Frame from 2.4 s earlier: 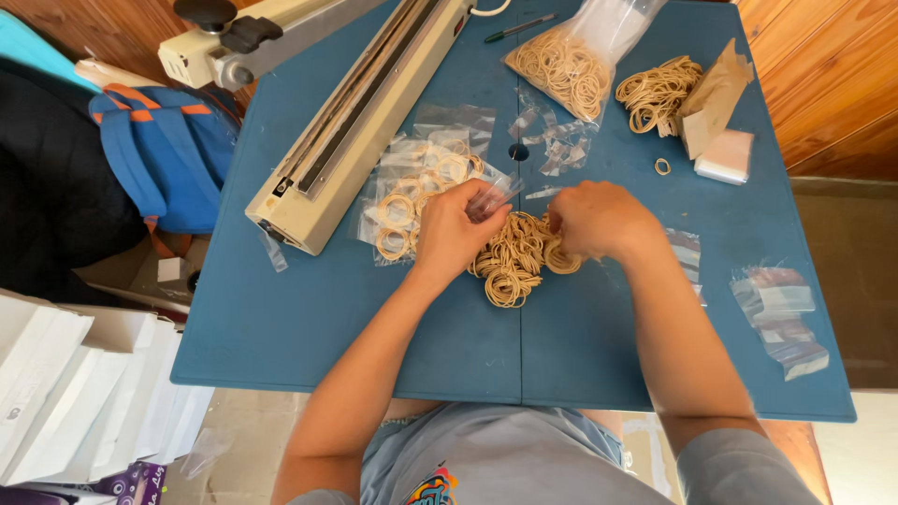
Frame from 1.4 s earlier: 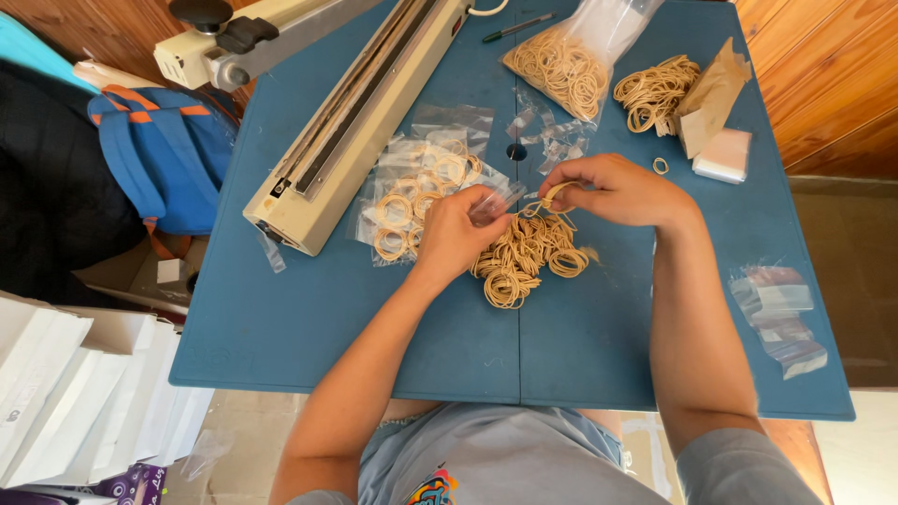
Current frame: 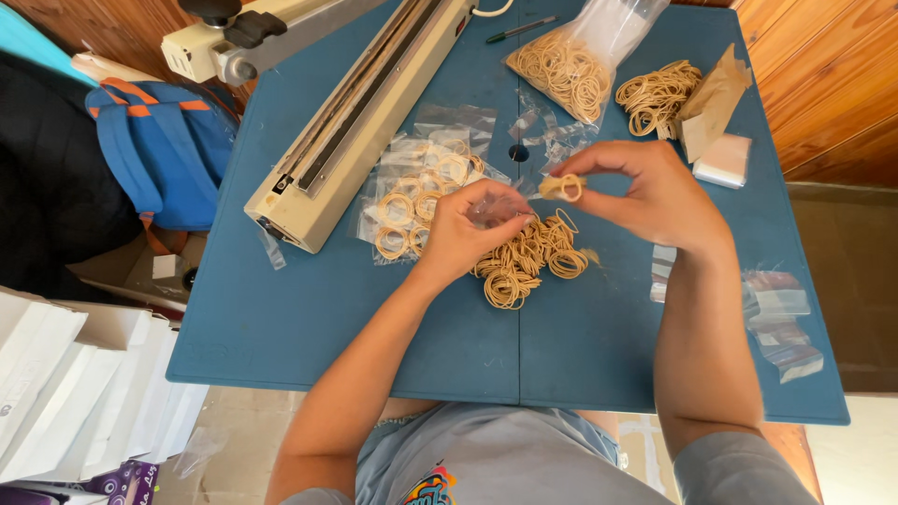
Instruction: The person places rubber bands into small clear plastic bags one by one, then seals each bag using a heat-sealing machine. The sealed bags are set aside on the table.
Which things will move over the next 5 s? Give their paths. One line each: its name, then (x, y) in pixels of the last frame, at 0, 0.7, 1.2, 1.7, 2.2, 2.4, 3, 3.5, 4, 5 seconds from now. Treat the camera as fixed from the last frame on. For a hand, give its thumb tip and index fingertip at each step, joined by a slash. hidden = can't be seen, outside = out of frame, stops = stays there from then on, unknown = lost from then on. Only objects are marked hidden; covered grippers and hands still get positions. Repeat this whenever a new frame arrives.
small clear plastic bag: (498, 208) (514, 226) (512, 234) (502, 256) (498, 267) (499, 267) (495, 278) (493, 281) (533, 215) (536, 223)
coiled bundle of tan rubber bands: (561, 188) (554, 187) (546, 194) (537, 216) (532, 218) (532, 223) (526, 229) (512, 229) (540, 200) (529, 230)
left hand: (535, 220)/(528, 202) (545, 252)/(542, 224) (545, 259)/(547, 233) (543, 245)/(542, 225) (546, 250)/(549, 233) (547, 250)/(554, 234) (546, 268)/(562, 238) (539, 251)/(552, 207) (545, 243)/(563, 230) (466, 174)/(520, 164)
right hand: (567, 194)/(558, 183) (550, 190)/(555, 170) (541, 192)/(539, 180) (527, 242)/(517, 209) (536, 212)/(526, 202) (530, 216)/(530, 208) (526, 218)/(526, 209) (518, 235)/(515, 228) (553, 194)/(547, 192) (563, 210)/(560, 204)

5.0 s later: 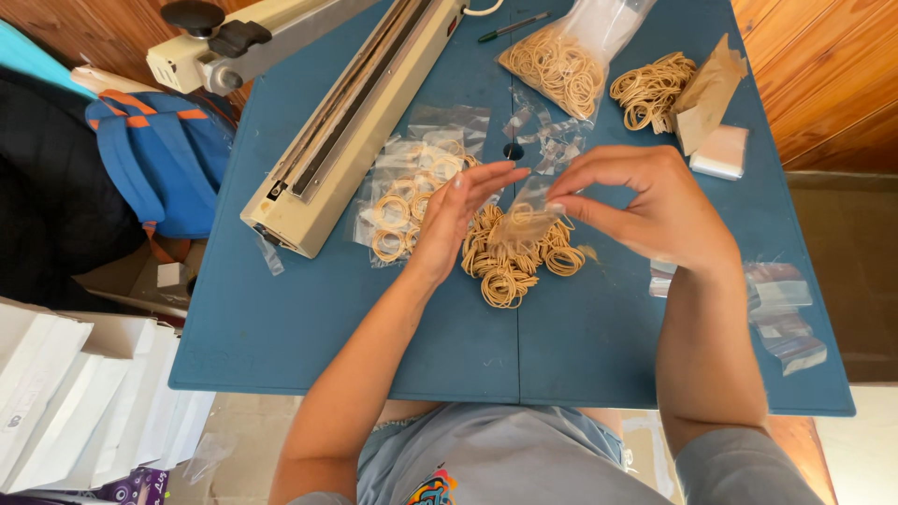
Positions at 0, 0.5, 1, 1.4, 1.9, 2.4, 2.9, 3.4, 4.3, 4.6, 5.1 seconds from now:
small clear plastic bag: (526, 222) (524, 204) (512, 205) (517, 194) (440, 167) (432, 180) (424, 176) stops
coiled bundle of tan rubber bands: (521, 229) (524, 209) (510, 226) (509, 224) (432, 204) (424, 211) hidden hidden (410, 211) stops
small clear plastic bag: (659, 278) (659, 278) (659, 278) (659, 278) (659, 278) (659, 278) (659, 278) (659, 278) (561, 246) (566, 222) (525, 229)
left hand: (457, 175)/(512, 162) (508, 214)/(524, 179) (523, 220)/(509, 207) (524, 212)/(519, 203) (440, 155)/(425, 145) (418, 170)/(407, 150) (476, 184)/(476, 166) (493, 194)/(494, 180) (549, 248)/(551, 231) (540, 238)/(541, 221) (532, 230)/(535, 204)
right hand: (554, 208)/(551, 202) (547, 189)/(544, 189) (539, 190)/(536, 192) (545, 180)/(547, 178) (568, 167)/(569, 155) (574, 172)/(576, 159) (660, 184)/(666, 172) (660, 303)/(670, 269) (594, 236)/(612, 205) (608, 184)/(617, 143) (550, 203)/(540, 201)

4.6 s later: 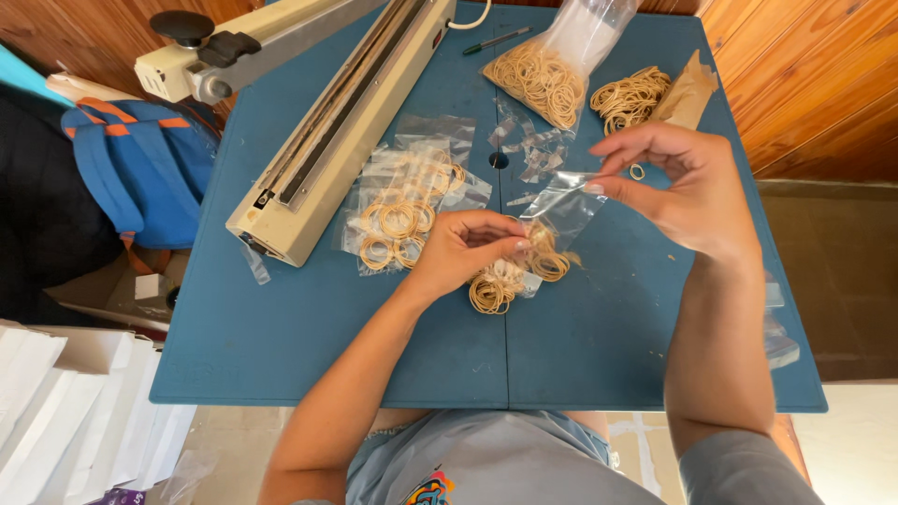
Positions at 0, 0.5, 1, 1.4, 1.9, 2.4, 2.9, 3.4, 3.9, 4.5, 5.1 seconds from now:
small clear plastic bag: (553, 224) (515, 231) (517, 213) (514, 212) (525, 211) (539, 203) (554, 195) (570, 186) (545, 156) stops
left hand: (526, 244)/(527, 227) (518, 236)/(521, 210) (513, 221)/(514, 214) (506, 219)/(510, 212) (519, 235)/(539, 205) (558, 208)/(569, 181) (547, 232)/(549, 214) (559, 240)/(563, 216) (523, 201)/(523, 192) stops
right hand: (591, 191)/(598, 152) (536, 209)/(526, 207) (534, 217)/(528, 211) (524, 219)/(510, 220) (519, 249)/(512, 244) (536, 246)/(519, 203) (523, 277)/(507, 250) (529, 262)/(526, 251) (574, 194)/(569, 188) (534, 235)/(531, 229) (553, 215)/(543, 212)

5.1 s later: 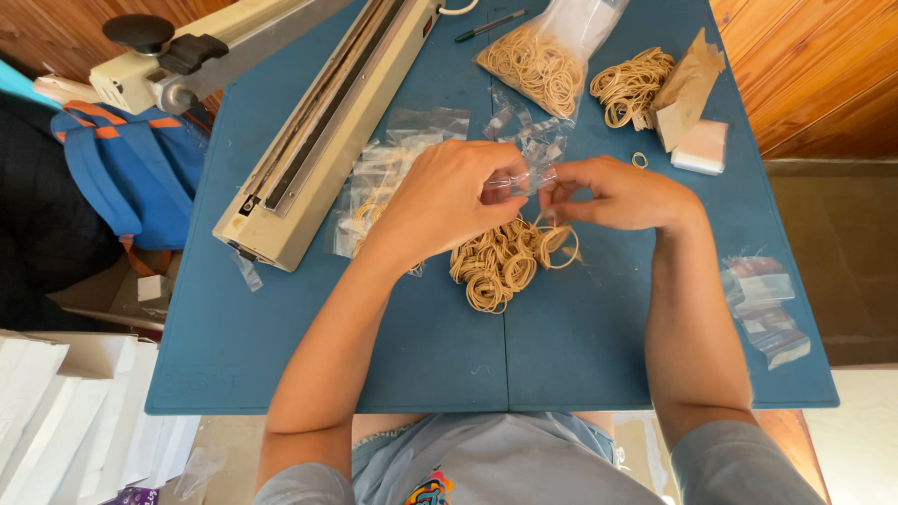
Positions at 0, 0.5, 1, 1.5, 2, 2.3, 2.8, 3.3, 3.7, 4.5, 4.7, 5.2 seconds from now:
small clear plastic bag: (519, 180) (521, 181) (518, 180) (505, 182) (506, 202) (500, 202) (502, 208) (491, 183) (520, 192) (525, 211) (526, 215) (491, 254)
coiled bundle of tan rubber bands: hidden hidden hidden (522, 232) (520, 226) (518, 230) (522, 233) (559, 198) (600, 185) (570, 196) (568, 194) (548, 205)
left hand: (517, 201)/(518, 189) (516, 203)/(520, 190) (514, 201)/(519, 187) (496, 206)/(496, 202) (496, 221)/(502, 217) (489, 225)/(496, 214) (490, 234)/(489, 222) (491, 210)/(492, 197) (546, 227)/(550, 209) (556, 242)/(557, 221) (558, 247)/(571, 219) (566, 243)/(574, 227)
right hand: (551, 213)/(540, 210) (553, 237)/(544, 238) (528, 237)/(534, 235) (545, 202)/(537, 207) (530, 206)/(526, 210) (516, 214)/(513, 219) (526, 219)/(521, 221) (584, 169)/(577, 164) (605, 188)/(594, 141) (562, 192)/(557, 187) (559, 190)/(563, 182) (563, 215)/(552, 181)

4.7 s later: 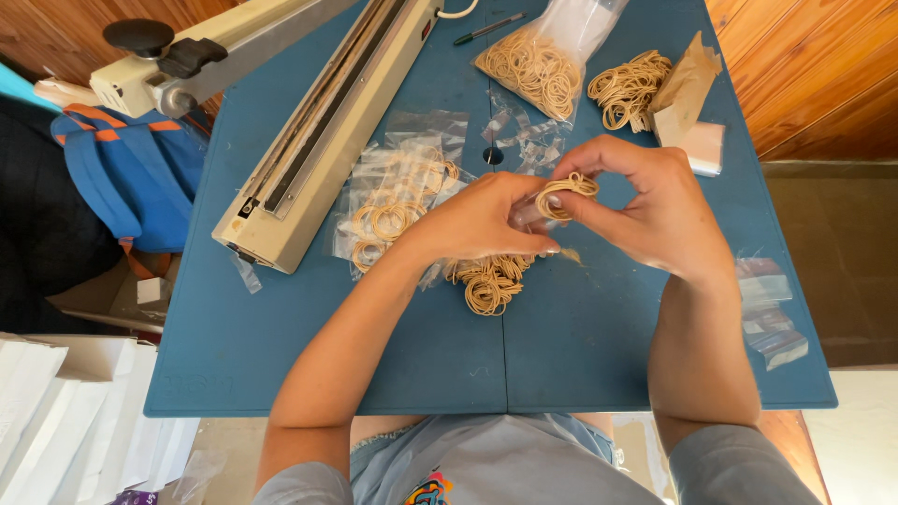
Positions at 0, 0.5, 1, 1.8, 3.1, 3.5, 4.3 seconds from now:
small clear plastic bag: (523, 217) (489, 256) (492, 258) (586, 165) (521, 220) (529, 199) (520, 230)
coiled bundle of tan rubber bands: (565, 196) (546, 207) (537, 215) (625, 146) (543, 174) (540, 172) (535, 199)
left hand: (556, 249)/(569, 220) (563, 245)/(572, 229) (566, 238)/(566, 228) (557, 200)/(549, 235) (568, 202)/(578, 184) (544, 174)/(557, 144) (536, 152)/(547, 154)
right hand: (557, 192)/(561, 184) (561, 217)/(549, 183) (547, 205)/(526, 207) (648, 121)/(633, 116) (570, 167)/(571, 160) (572, 161)/(570, 157) (560, 181)/(570, 176)

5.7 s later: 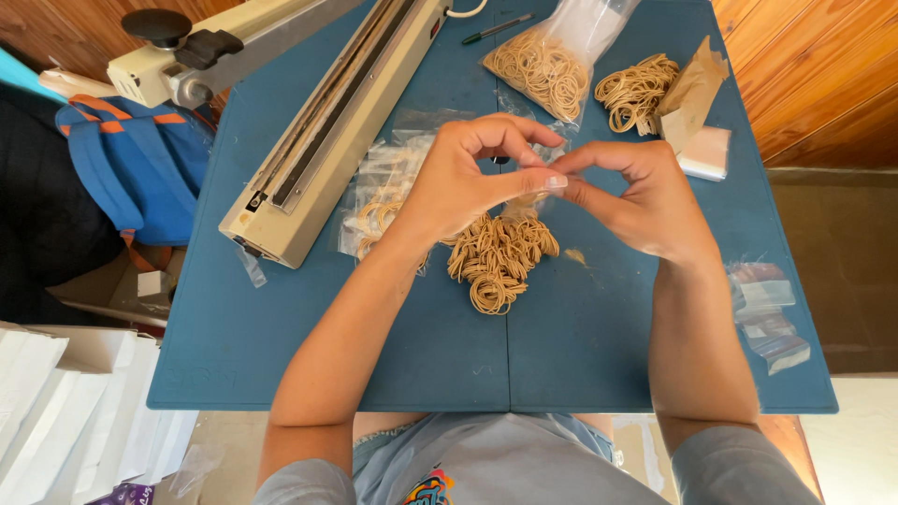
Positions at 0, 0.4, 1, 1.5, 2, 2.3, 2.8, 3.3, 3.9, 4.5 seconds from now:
small clear plastic bag: (532, 194) (542, 191) (546, 172) (606, 135) (605, 135) (577, 157) (552, 184) (547, 179) (474, 181) (415, 179)
coiled bundle of tan rubber bands: (522, 206) (523, 205) (532, 218) (575, 176) (571, 186) (567, 195) (545, 218) (528, 219) (457, 220) (408, 212)
left hand: (559, 185)/(548, 168) (564, 176)/(563, 160) (567, 210)/(559, 121) (564, 220)/(542, 212) (564, 229)/(532, 205) (569, 207)/(568, 151) (561, 189)/(551, 194) (558, 195)/(531, 193) (457, 174)/(465, 168) (393, 183)/(366, 140)
right hand: (547, 187)/(545, 178) (542, 201)/(550, 178) (558, 174)/(560, 156) (619, 130)/(635, 115) (599, 140)/(616, 125) (589, 146)/(578, 139) (568, 161)/(562, 150) (579, 151)/(567, 142) (577, 148)/(569, 145) (601, 145)/(599, 137)

